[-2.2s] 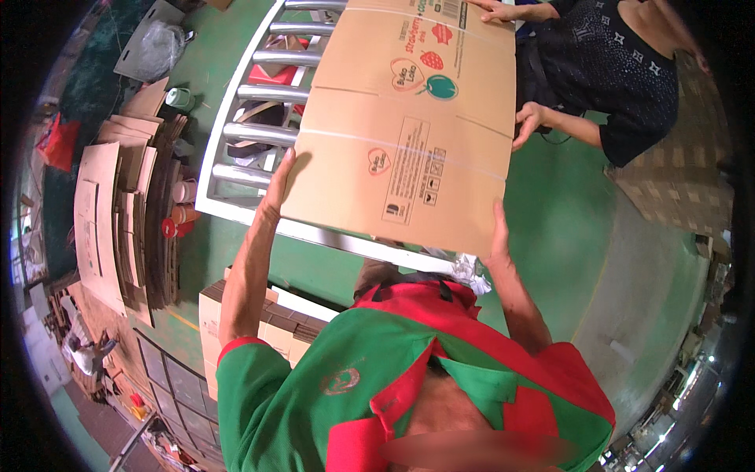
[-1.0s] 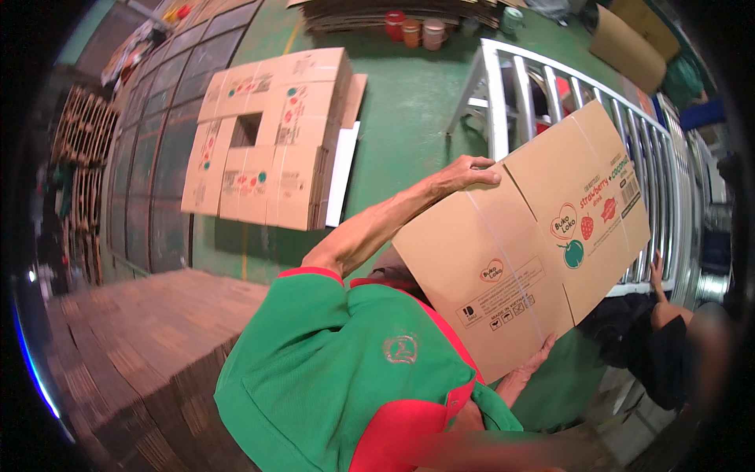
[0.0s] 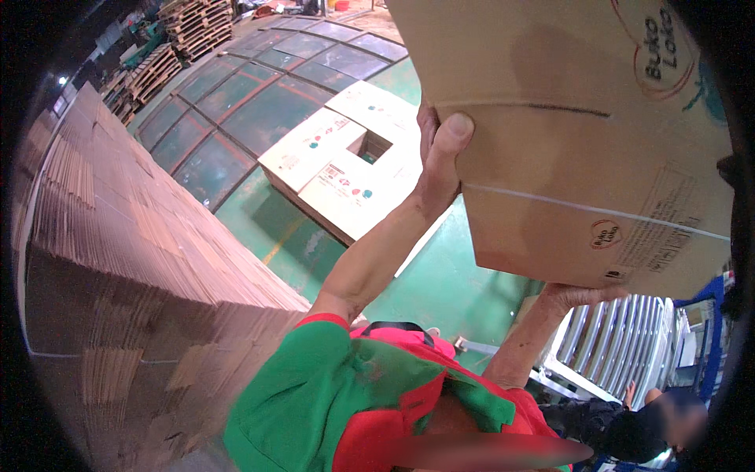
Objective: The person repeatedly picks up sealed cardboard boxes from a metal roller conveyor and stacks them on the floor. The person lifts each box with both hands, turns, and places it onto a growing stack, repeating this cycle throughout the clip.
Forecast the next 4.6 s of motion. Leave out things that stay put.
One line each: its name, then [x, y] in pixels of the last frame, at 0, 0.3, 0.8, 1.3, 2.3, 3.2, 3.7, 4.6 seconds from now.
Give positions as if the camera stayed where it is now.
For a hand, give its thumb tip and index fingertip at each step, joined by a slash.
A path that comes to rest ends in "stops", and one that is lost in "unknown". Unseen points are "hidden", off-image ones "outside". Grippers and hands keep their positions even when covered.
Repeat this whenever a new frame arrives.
strapped bundle of flat printed cardboard boxes: [590, 124] [463, 102] [379, 147] [375, 174] [363, 207] [362, 205] [362, 205] [379, 182]
left hand: [471, 124]/[464, 83] [246, 110]/[283, 75] [239, 137]/[255, 130] [267, 169]/[282, 162] [259, 177]/[270, 179] [235, 199]/[228, 219] [292, 135]/[283, 153] [313, 123]/[310, 143]
right hand: [619, 304]/[621, 257] [562, 245]/[557, 214] [505, 199]/[491, 189] [493, 197]/[483, 198] [474, 201]/[464, 207] [442, 261]/[441, 276] [388, 294]/[380, 316] [443, 255]/[440, 263]

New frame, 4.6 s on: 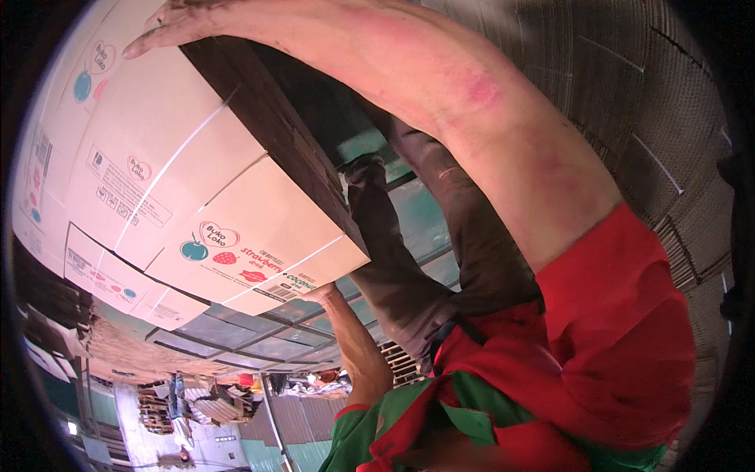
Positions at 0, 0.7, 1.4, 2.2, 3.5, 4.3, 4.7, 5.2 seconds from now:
strapped bundle of flat printed cardboard boxes: [203, 195] [197, 201] [207, 205] [199, 214] [196, 234] stops
left hand: [284, 288]/[287, 259] [283, 299]/[285, 263] [289, 294]/[290, 265] [301, 286]/[300, 257] [349, 289]/[355, 269] [300, 187]/[315, 180] unknown
right hand: [125, 56]/[143, 42] [135, 48]/[164, 44] [220, 44]/[216, 34] [154, 13]/[154, 15] [415, 110]/[414, 95] outside unknown

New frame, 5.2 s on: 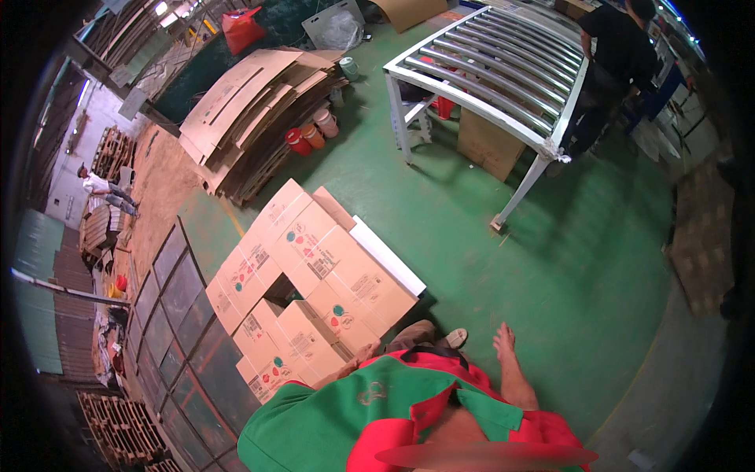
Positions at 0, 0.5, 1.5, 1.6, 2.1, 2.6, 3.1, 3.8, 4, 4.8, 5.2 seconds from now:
left hand: [379, 341]/[378, 343] [427, 228]/[417, 229] [485, 101]/[471, 98] [484, 101]/[471, 98] [479, 103]/[469, 98] [488, 100]/[471, 101] [493, 94]/[479, 95] [471, 87]/[456, 80] [469, 87]/[453, 79] [456, 91]/[445, 83] [454, 94]/[444, 84]
right hand: [502, 323]/[501, 326] [527, 295]/[522, 304] [553, 137]/[570, 134] [552, 138]/[570, 136] [551, 137]/[568, 132] [556, 130]/[571, 129] [561, 130]/[577, 129] [564, 131]/[579, 133] [565, 135]/[581, 136] [553, 134]/[573, 141] [553, 133]/[573, 139]

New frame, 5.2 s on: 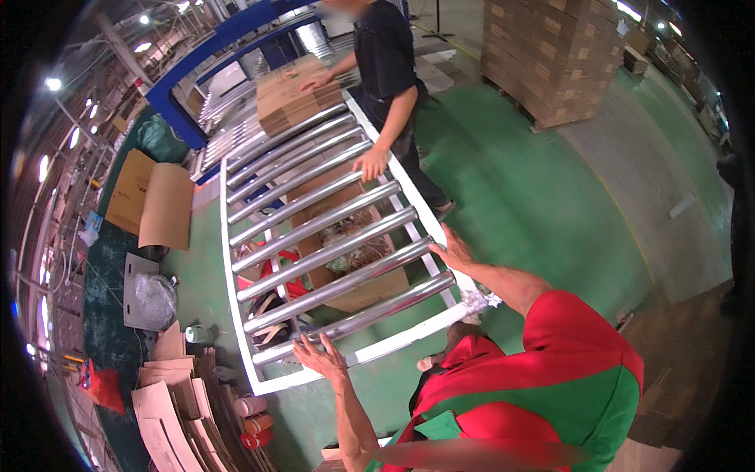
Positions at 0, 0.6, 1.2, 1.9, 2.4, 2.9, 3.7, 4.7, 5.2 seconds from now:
strapped bundle of flat printed cardboard boxes: [297, 94] [297, 94] [297, 94] [297, 94] [354, 216] [377, 260] [340, 258] [239, 276] [243, 298]
left hand: [323, 336]/[302, 336] [325, 335]/[302, 336] [325, 334]/[302, 335] [313, 330]/[295, 331] [263, 258]/[274, 261] [299, 303]/[309, 301] [229, 308]/[234, 303] [246, 402]/[237, 379] [243, 422]/[236, 399]
right hand: [430, 246]/[445, 221] [433, 244]/[446, 221] [436, 242]/[448, 220] [447, 217]/[451, 208] [421, 197]/[411, 206] [393, 198]/[387, 222] [379, 169]/[362, 170] [321, 195]/[302, 201] [313, 202]/[297, 203]

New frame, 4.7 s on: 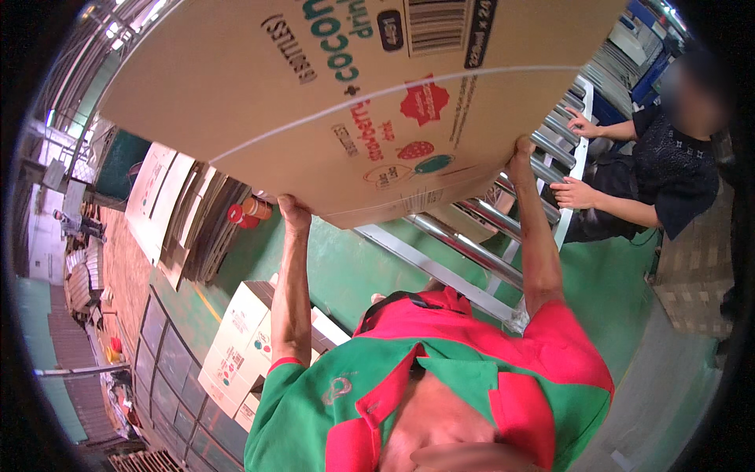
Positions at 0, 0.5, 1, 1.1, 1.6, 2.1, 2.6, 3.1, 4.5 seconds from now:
strapped bundle of flat printed cardboard boxes: [377, 106] [361, 117] [413, 68] [397, 75] [194, 88] [105, 197] [85, 227] [91, 276] [124, 342]
left hand: [280, 193]/[292, 169] [257, 206]/[274, 183] [302, 219]/[288, 181] [279, 226]/[256, 186] [127, 320]/[127, 299] [138, 295]/[130, 285] [117, 303]/[105, 287] [119, 337]/[120, 339] [168, 368]/[174, 371]
right hand: [526, 130]/[502, 116] [517, 128]/[500, 113] [528, 126]/[508, 112] [525, 123]/[501, 102] [185, 167]/[187, 119] [105, 184]/[102, 166] [82, 157]/[79, 150] [83, 162]/[82, 171] [113, 310]/[122, 316]

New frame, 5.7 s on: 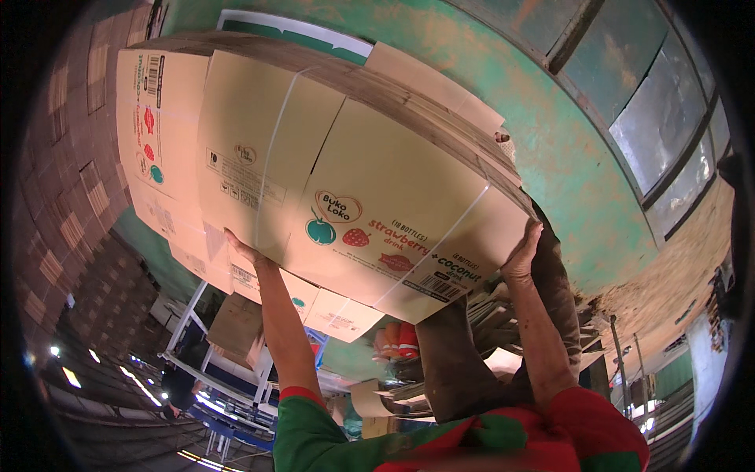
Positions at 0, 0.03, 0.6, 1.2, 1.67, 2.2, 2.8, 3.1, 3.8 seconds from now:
strapped bundle of flat printed cardboard boxes: [348, 195] [348, 195] [347, 203] [353, 209] [351, 208] [350, 198] [362, 184] [358, 188] [353, 182]
left hand: [225, 230]/[236, 208] [226, 231]/[237, 209] [228, 230]/[239, 210] [276, 258]/[290, 239] [288, 264]/[304, 244] [353, 288]/[364, 271] [361, 269]/[373, 248] [374, 281]/[377, 258] [424, 376]/[431, 362]
right hand: [543, 222]/[523, 201] [542, 221]/[521, 201] [536, 218]/[519, 202] [536, 220]/[507, 199] [527, 197]/[491, 181] [452, 120]/[447, 118] [490, 224]/[471, 211] [493, 228]/[459, 217] [499, 289]/[515, 261]

